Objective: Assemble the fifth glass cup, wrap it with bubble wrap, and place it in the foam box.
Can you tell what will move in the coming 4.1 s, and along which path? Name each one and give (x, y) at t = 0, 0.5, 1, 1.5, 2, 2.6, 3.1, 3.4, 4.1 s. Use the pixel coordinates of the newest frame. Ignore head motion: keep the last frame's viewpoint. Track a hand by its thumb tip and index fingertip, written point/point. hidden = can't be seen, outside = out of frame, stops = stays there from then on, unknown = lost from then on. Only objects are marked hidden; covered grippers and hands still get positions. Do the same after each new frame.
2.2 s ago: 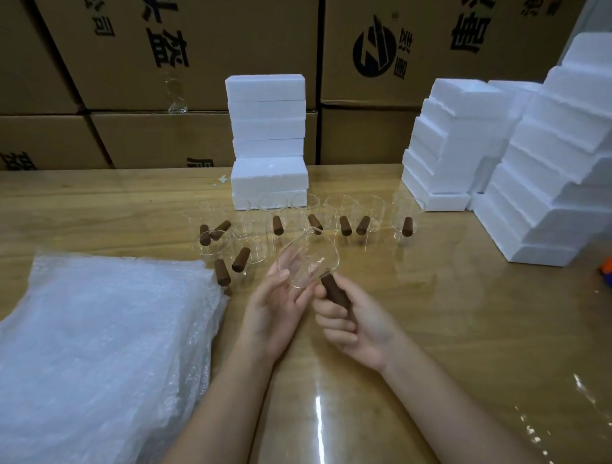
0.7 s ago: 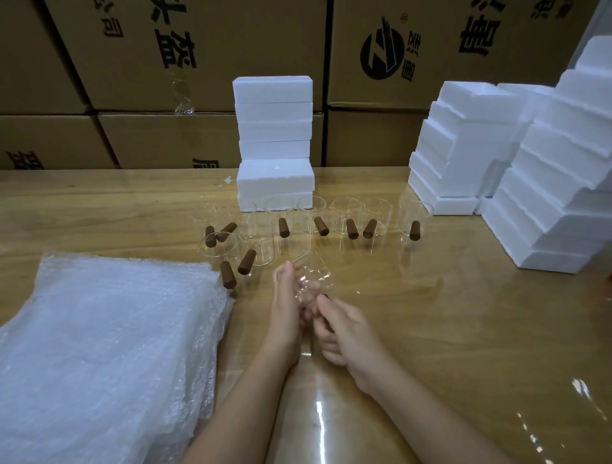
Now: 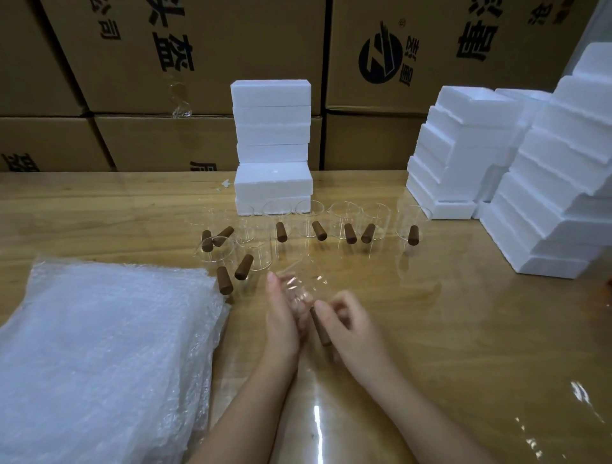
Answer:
glass cup with wooden handle: (303, 287) (297, 292) (303, 292) (314, 301) (301, 290) (304, 293) (324, 301) (313, 291) (327, 305)
left hand: (274, 268)/(319, 277) (262, 270)/(298, 276) (275, 268)/(314, 277) (308, 275)/(320, 280) (277, 264)/(306, 282) (279, 267)/(319, 276) (324, 278)/(327, 295) (305, 267)/(322, 280) (324, 285)/(335, 286)
right hand: (315, 304)/(316, 312) (319, 306)/(313, 268) (306, 318)/(303, 271) (320, 301)/(315, 260) (325, 297)/(320, 262) (318, 308)/(305, 269) (332, 291)/(330, 254) (325, 294)/(329, 261) (322, 300)/(329, 254)

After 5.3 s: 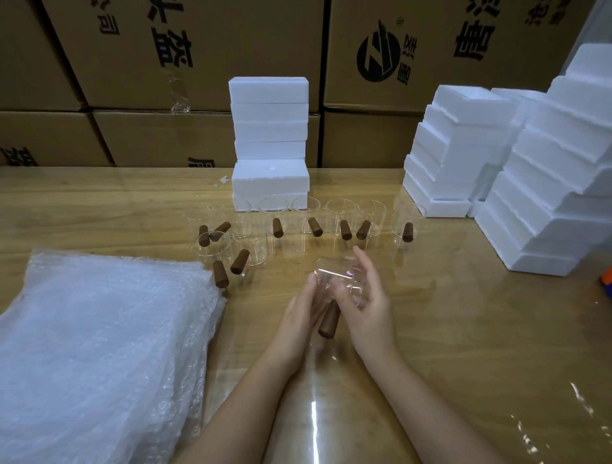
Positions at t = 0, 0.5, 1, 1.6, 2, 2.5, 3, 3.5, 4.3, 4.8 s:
glass cup with wooden handle: (339, 285) (326, 296) (343, 286) (329, 301) (321, 306) (322, 301) (325, 299) (324, 304) (317, 309) (320, 290)
left hand: (317, 276)/(339, 277) (293, 269)/(319, 261) (335, 288)/(332, 261) (320, 281)/(334, 270) (308, 277)/(335, 294) (308, 268)/(334, 286) (333, 286)/(330, 276) (319, 271)/(345, 301) (304, 271)/(341, 294) (291, 267)/(330, 289)
right hand: (331, 278)/(353, 248) (316, 295)/(329, 256) (355, 271)/(349, 271) (342, 284)/(329, 266) (299, 319)/(316, 273) (326, 293)/(325, 271) (337, 281)/(324, 264) (314, 299)/(314, 254) (317, 295)/(323, 266) (322, 292)/(323, 257)

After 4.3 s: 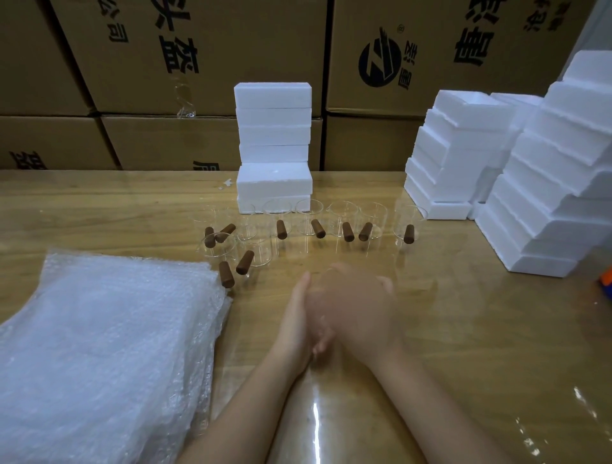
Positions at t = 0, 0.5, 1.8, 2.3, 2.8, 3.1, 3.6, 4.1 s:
glass cup with wooden handle: (320, 308) (324, 289) (390, 277) (390, 275) (390, 272) (390, 270) hidden hidden
bubble wrap sheet: (109, 344) (109, 344) (153, 311) (341, 256) (332, 255) (331, 227) (338, 241) (334, 273)
left hand: (308, 272)/(344, 294) (296, 267)/(333, 289) (187, 251)/(195, 247) (307, 282)/(316, 278) (335, 223)/(332, 236) (266, 208)/(268, 218) (322, 195)/(317, 199) (313, 192)/(316, 189)
right hand: (321, 294)/(326, 266) (326, 291)/(326, 258) (374, 275)/(410, 248) (353, 213)/(331, 245) (340, 206)/(337, 222) (410, 188)/(411, 207) (314, 241)/(305, 249) (292, 287)/(280, 249)

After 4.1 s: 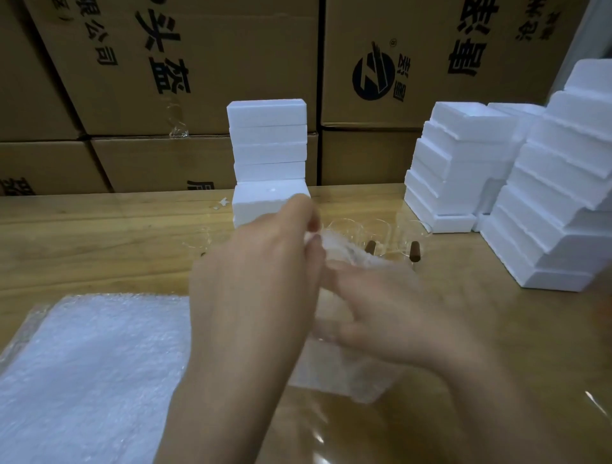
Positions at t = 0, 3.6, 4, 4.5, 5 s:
glass cup with wooden handle: hidden (311, 271) (329, 272) (352, 267) hidden
bubble wrap sheet: (346, 320) (364, 306) (362, 330) (366, 316) (339, 300)
left hand: (318, 226)/(320, 223) (299, 211)/(325, 214) (337, 217)/(379, 220) (361, 242)/(353, 230) (333, 248)/(331, 201)
right hand: (298, 331)/(282, 285) (468, 188)/(468, 220) (341, 251)/(332, 210) (371, 243)/(360, 239) (343, 249)/(349, 242)

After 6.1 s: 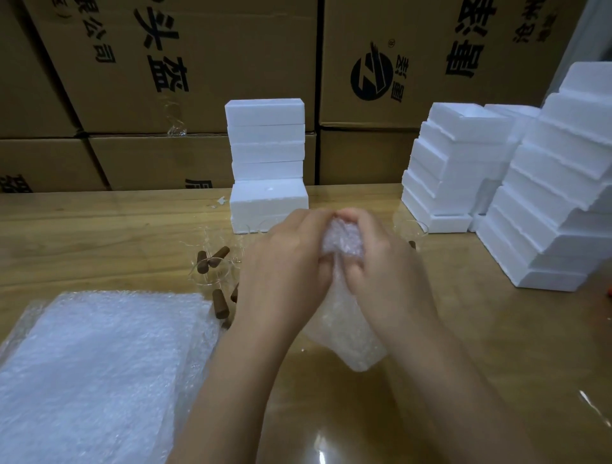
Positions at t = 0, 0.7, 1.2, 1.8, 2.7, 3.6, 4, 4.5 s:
bubble wrap sheet: (340, 287) (336, 268) (320, 252) (355, 247) (348, 239) (334, 237) (364, 232) (355, 218)
left hand: (319, 252)/(331, 212) (321, 240)/(328, 210) (296, 225)/(303, 211) (378, 289)/(353, 199) (322, 237)/(330, 192) (304, 234)/(318, 202) (363, 264)/(346, 226) (335, 233)/(324, 259)
right hand: (338, 253)/(332, 210) (334, 256)/(321, 212) (314, 281)/(318, 205) (350, 227)/(365, 213) (338, 233)/(339, 206) (321, 247)/(331, 201) (370, 227)/(369, 203) (352, 222)/(362, 200)

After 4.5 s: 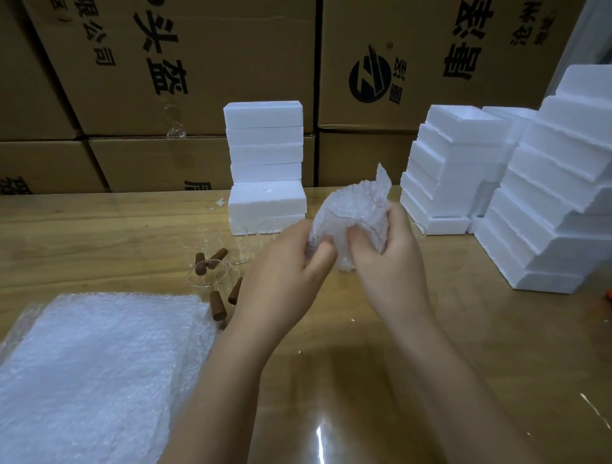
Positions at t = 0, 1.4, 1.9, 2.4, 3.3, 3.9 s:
bubble wrap sheet: (350, 220) (340, 250) (328, 246) (341, 255) (338, 235) (323, 239)
left hand: (330, 236)/(320, 261) (335, 253)/(316, 206) (296, 250)/(310, 210) (315, 259)/(329, 199) (317, 251)/(303, 188) (293, 253)/(305, 244)
right hand: (348, 225)/(358, 203) (343, 253)/(339, 217) (318, 253)/(329, 213) (338, 260)/(328, 221) (353, 251)/(346, 214) (317, 254)/(330, 217)

